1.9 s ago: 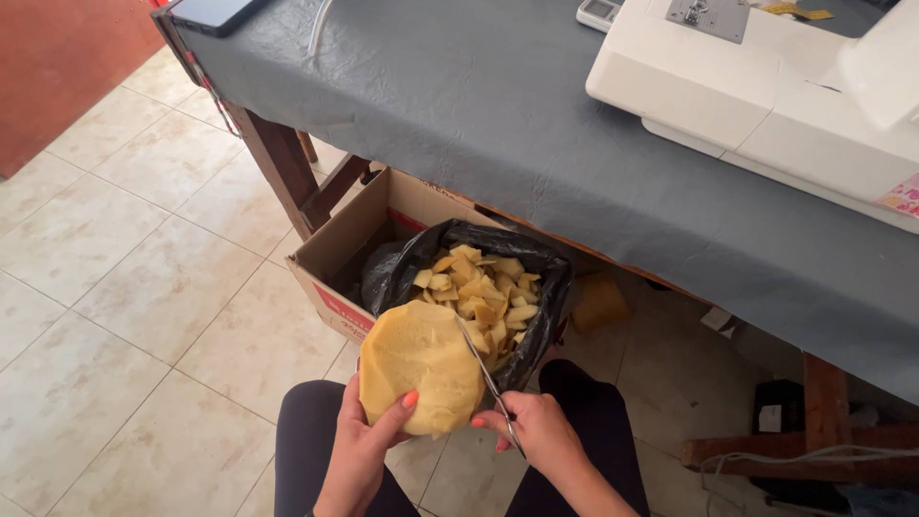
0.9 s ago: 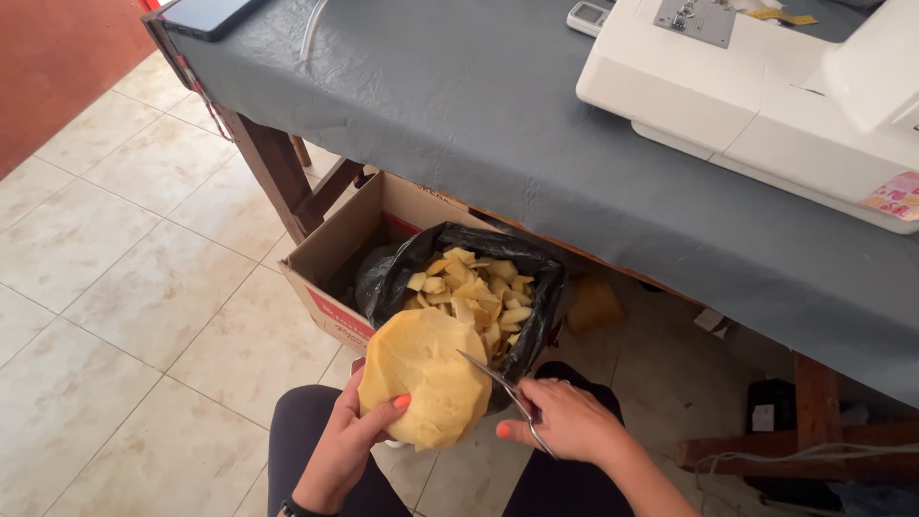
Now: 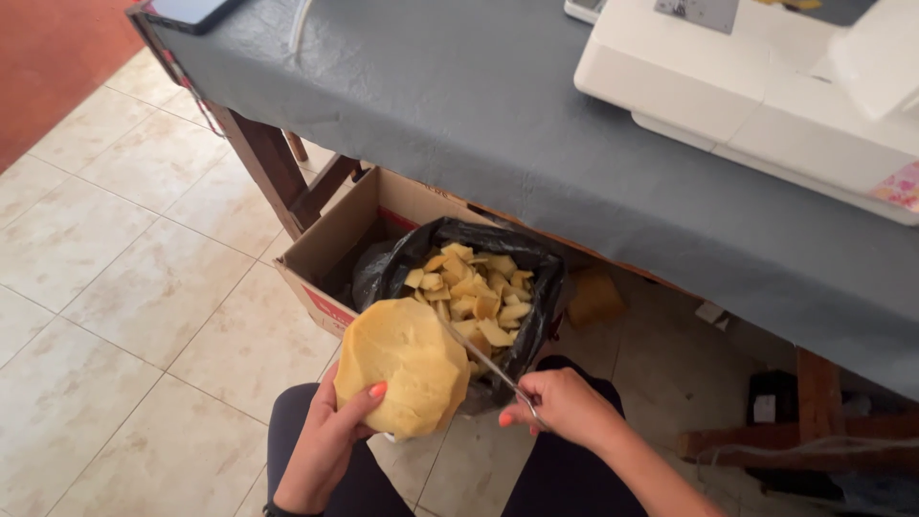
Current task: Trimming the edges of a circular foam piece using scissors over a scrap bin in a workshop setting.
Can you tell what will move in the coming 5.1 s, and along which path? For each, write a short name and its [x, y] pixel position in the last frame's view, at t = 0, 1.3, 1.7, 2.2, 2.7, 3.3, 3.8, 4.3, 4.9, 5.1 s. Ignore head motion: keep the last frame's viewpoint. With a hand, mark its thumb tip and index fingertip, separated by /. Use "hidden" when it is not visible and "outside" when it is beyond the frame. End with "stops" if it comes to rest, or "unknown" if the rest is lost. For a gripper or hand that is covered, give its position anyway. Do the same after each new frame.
round yellow foam piece: [404, 366] [383, 370] [376, 360] [394, 362] [426, 402] [406, 389] stops
metal scissors: [497, 371] [502, 372] [502, 397] [540, 402] [511, 354] [494, 391] [487, 392] [489, 394] [492, 399] [485, 387]
left hand: [381, 386]/[375, 350] [350, 400]/[359, 373] [365, 398]/[357, 357] [393, 406]/[379, 358] [378, 427]/[380, 362] [378, 393]/[379, 357] [395, 396]/[392, 350] [385, 384]/[388, 354] [395, 394]/[382, 357] [400, 399]/[382, 359]
right hand: [498, 415]/[528, 418] [505, 437]/[509, 423] [525, 445]/[516, 468] [537, 467]/[507, 434] [480, 406]/[480, 366] [480, 447]/[492, 417] [474, 451]/[506, 439] [475, 437]/[498, 451] [470, 459]/[512, 431] [468, 439]/[517, 425]

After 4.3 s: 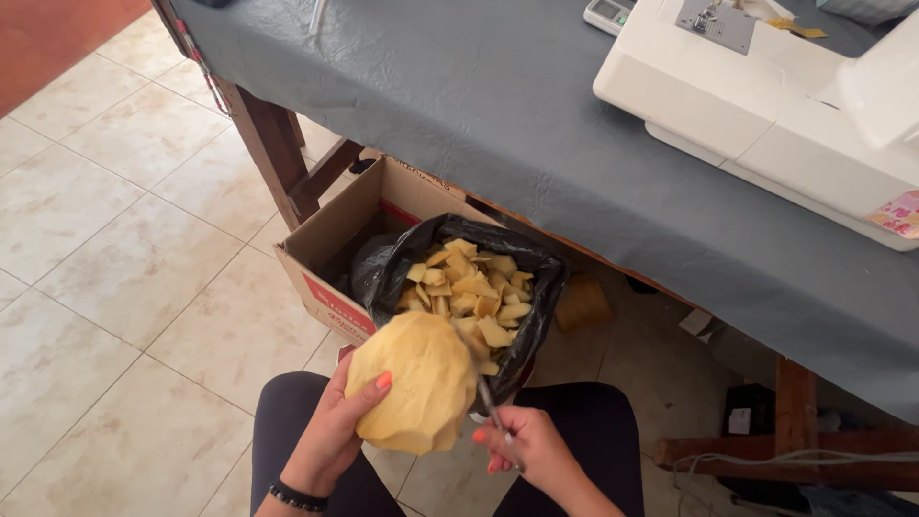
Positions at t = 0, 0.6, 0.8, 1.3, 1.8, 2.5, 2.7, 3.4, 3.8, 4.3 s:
round yellow foam piece: [412, 381] [411, 381] [411, 379] [402, 375] [420, 383] [408, 377] [410, 385] [411, 388] [426, 414] [422, 401]
metal scissors: [485, 391] [489, 396] [482, 384] [479, 381] [485, 368] [494, 368] [487, 376] [498, 372] [489, 383] [496, 378]
left hand: [385, 375]/[387, 346] [396, 386]/[382, 348] [400, 391]/[382, 350] [380, 375]/[370, 351] [402, 405]/[379, 355] [389, 393]/[377, 350] [385, 400]/[378, 353] [382, 397]/[381, 351] [398, 413]/[403, 349] [395, 388]/[390, 351]
right hand: [470, 433]/[491, 448] [465, 454]/[507, 428] [463, 435]/[511, 423] [467, 419]/[487, 438] [464, 422]/[509, 398] [485, 393]/[521, 404] [472, 427]/[514, 408] [491, 410]/[521, 421] [484, 439]/[521, 409] [491, 414]/[521, 424]

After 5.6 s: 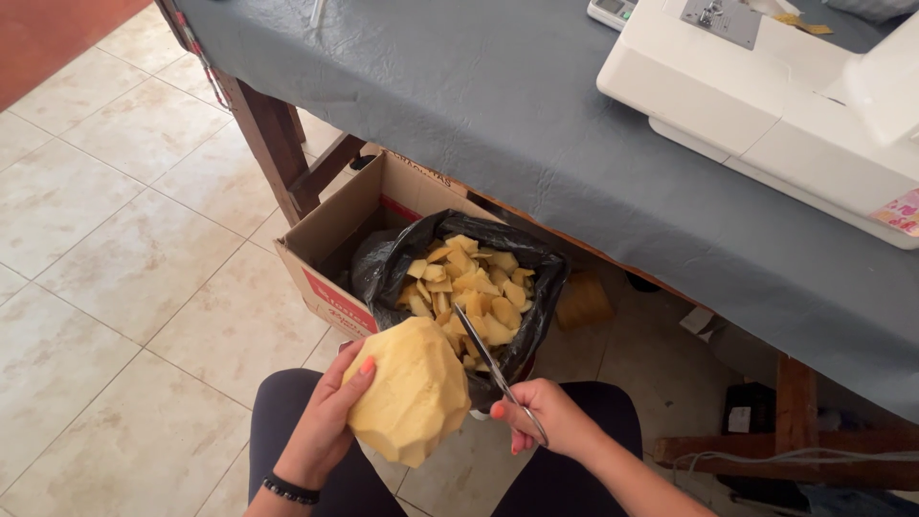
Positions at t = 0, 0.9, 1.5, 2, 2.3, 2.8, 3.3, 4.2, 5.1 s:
round yellow foam piece: [408, 389] [418, 374] [402, 353] [434, 392] [478, 409] [444, 421] [422, 388] [414, 408] [440, 399]
metal scissors: [495, 373] [483, 403] [486, 371] [535, 389] [560, 384] [533, 394] [512, 371] [507, 360] [521, 344]
left hand: [371, 364]/[383, 342] [389, 382]/[385, 345] [360, 351]/[362, 334] [407, 423]/[392, 373] [437, 454]/[462, 457] [415, 441]/[398, 356] [403, 401]/[396, 338] [389, 395]/[406, 348] [421, 383]/[434, 333]
right hand: [487, 406]/[509, 431] [461, 438]/[484, 436] [476, 408]/[483, 427] [542, 421]/[487, 407] [539, 410]/[508, 389] [497, 440]/[501, 397] [495, 414]/[526, 402] [497, 407]/[533, 386] [522, 390]/[559, 374]

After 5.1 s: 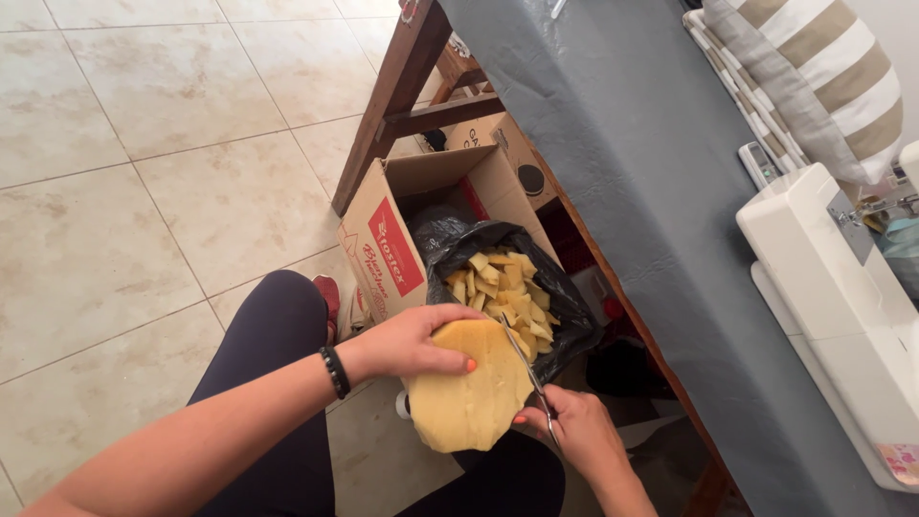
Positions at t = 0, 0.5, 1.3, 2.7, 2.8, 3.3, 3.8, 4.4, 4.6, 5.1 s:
round yellow foam piece: [470, 385] [462, 387] [468, 386] [454, 420] [471, 409] [459, 368] [456, 358] [446, 358] [455, 368] [464, 366]
metal scissors: [533, 376] [527, 383] [532, 376] [526, 404] [556, 414] [531, 393] [514, 378] [549, 381] [524, 398] [526, 383]
left hand: [469, 362]/[488, 324] [476, 356]/[485, 323] [494, 357]/[499, 334] [491, 428]/[497, 357] [485, 401]/[489, 334] [453, 366]/[443, 315] [459, 341]/[445, 306] [439, 340]/[441, 306] [445, 351]/[452, 312] [456, 350]/[461, 316]
right hand: [514, 417]/[551, 421] [511, 431]/[555, 416] [514, 426]/[561, 409] [485, 438]/[496, 407] [503, 431]/[507, 403] [494, 430]/[522, 411] [494, 409]/[515, 427] [535, 422]/[536, 429] [501, 432]/[523, 430] [507, 418]/[511, 441]

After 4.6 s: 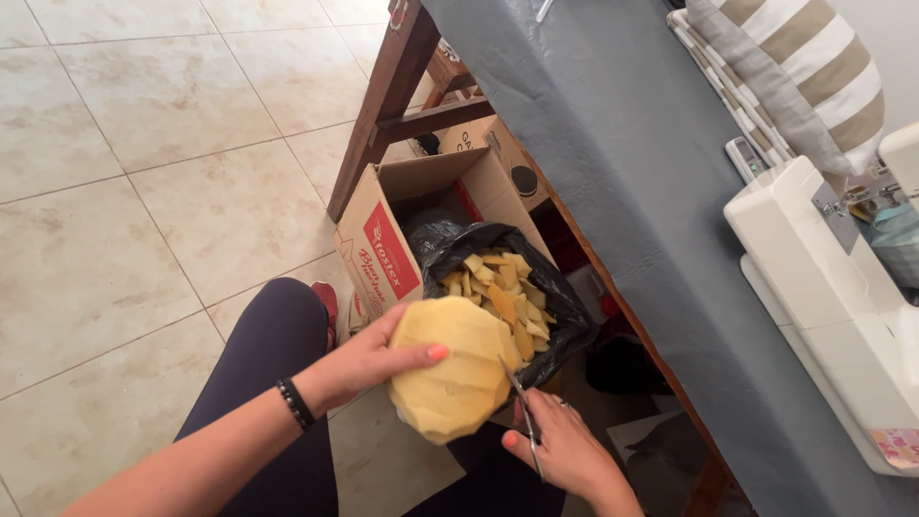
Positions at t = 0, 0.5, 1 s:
round yellow foam piece: [451, 368] [460, 366] [464, 384]
left hand: [440, 351]/[447, 314] [451, 350]/[456, 317] [465, 371]/[467, 332]
right hand: [500, 431]/[522, 428] [505, 417]/[510, 440] [499, 426]/[534, 407]

